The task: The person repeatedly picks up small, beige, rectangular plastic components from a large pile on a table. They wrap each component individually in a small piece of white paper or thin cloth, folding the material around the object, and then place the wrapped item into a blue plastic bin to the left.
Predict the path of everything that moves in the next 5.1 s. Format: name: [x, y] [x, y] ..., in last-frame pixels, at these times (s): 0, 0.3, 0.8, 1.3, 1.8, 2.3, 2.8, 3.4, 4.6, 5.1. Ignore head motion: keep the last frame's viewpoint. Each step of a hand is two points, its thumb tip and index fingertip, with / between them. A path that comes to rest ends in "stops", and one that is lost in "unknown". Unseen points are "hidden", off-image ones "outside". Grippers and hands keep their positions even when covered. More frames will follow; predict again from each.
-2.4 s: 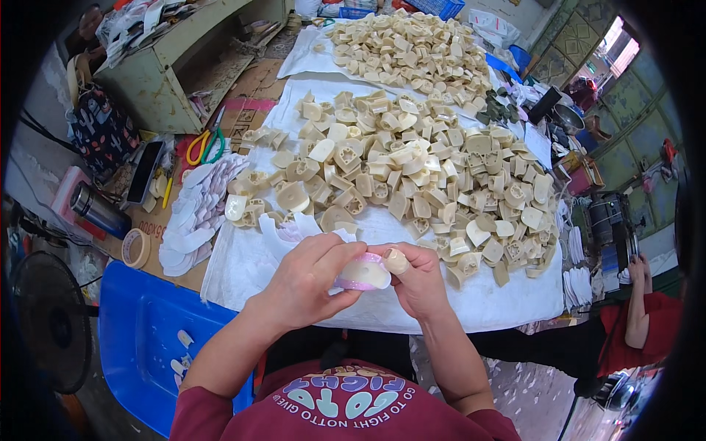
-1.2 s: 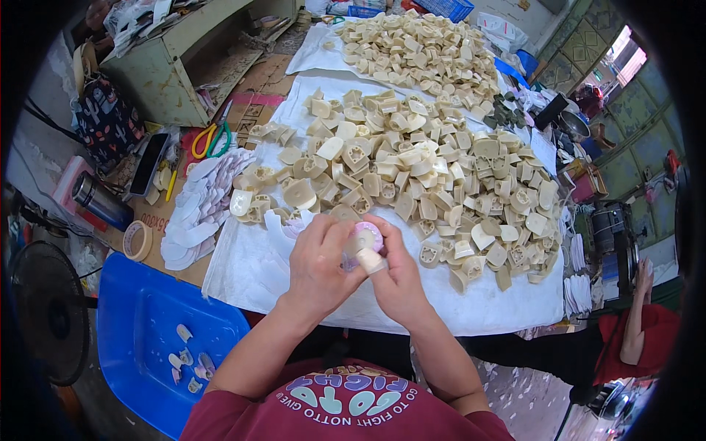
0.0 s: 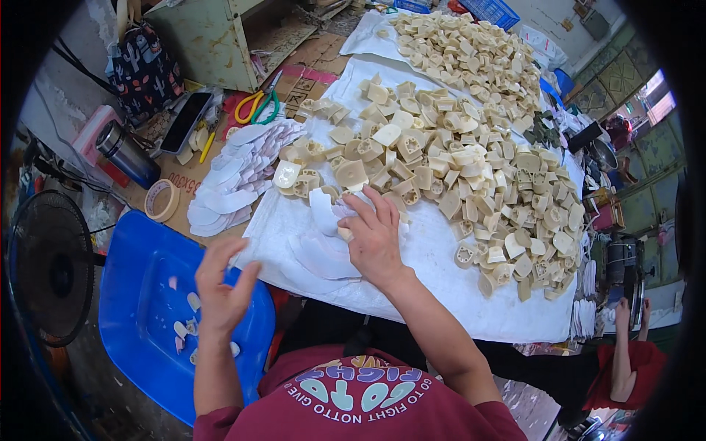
beige plastic heel: hidden hidden hidden [459, 192] [406, 254] [416, 267] [426, 272] [431, 262] [424, 261] [420, 264]
curved white and lilac wrapping strip: [323, 212] [376, 200] [339, 222] [408, 155] [406, 202] [398, 219] [414, 241] [413, 241] [409, 261] [402, 256]
left hand: [257, 271]/[248, 246] [343, 258]/[342, 237] [331, 212]/[342, 202] [408, 149]/[418, 142] [390, 188]/[409, 183] [396, 215]/[411, 204] [403, 240]/[425, 223] [411, 244]/[427, 229] [410, 254]/[430, 232] [415, 258]/[420, 249]
right hand: [349, 231]/[345, 223] [404, 211]/[404, 204] [402, 195]/[403, 178] [472, 200]/[470, 194] [409, 276]/[413, 234] [422, 276]/[426, 237] [431, 284]/[448, 267] [434, 275]/[455, 262] [421, 273]/[430, 255] [420, 273]/[428, 259]

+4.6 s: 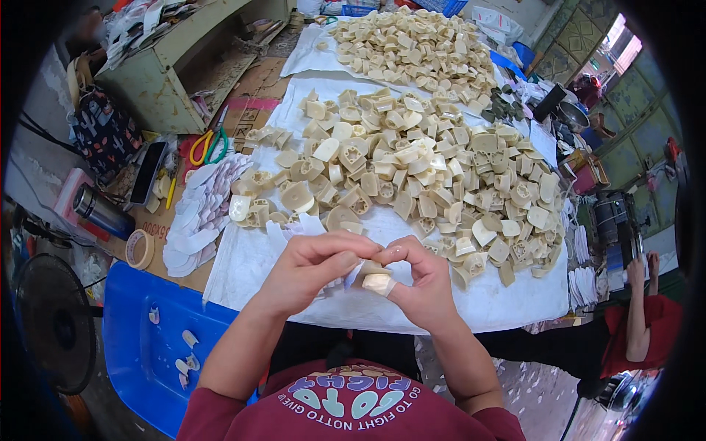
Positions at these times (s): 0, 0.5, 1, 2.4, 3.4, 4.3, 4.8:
beige plastic heel: [371, 271] [367, 274] [366, 281] [364, 257] [357, 259] [357, 250] [363, 259]
curved white and lilac wrapping strip: [354, 273] [346, 270] [388, 261] [362, 249] [355, 244] [348, 238] [358, 267]
left hand: [353, 267]/[371, 241] [358, 269]/[361, 260] [353, 296]/[353, 289] [364, 261]/[358, 250] [340, 236]/[349, 202] [350, 250]/[345, 199] [363, 276]/[372, 213]
right hand: [372, 283]/[378, 263] [371, 282]/[377, 267] [409, 269]/[399, 235] [379, 262]/[379, 251] [370, 262]/[358, 229] [356, 268]/[354, 230] [390, 251]/[376, 224]

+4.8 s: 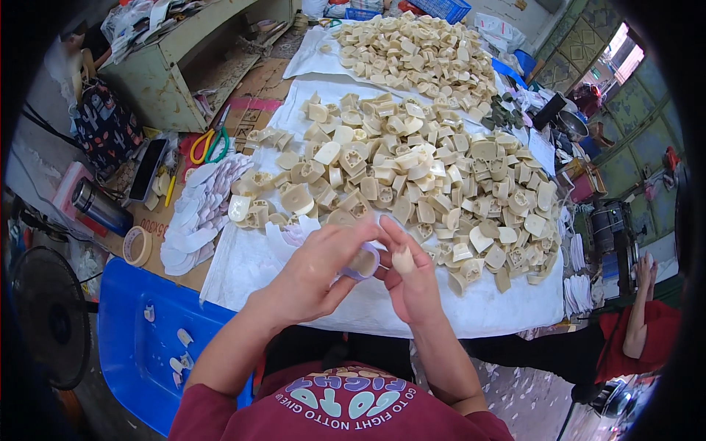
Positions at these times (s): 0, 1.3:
curved white and lilac wrapping strip: [356, 270] [359, 241]
left hand: [361, 279]/[372, 218] [374, 261]/[349, 241]
right hand: [388, 255]/[375, 228] [385, 240]/[369, 227]

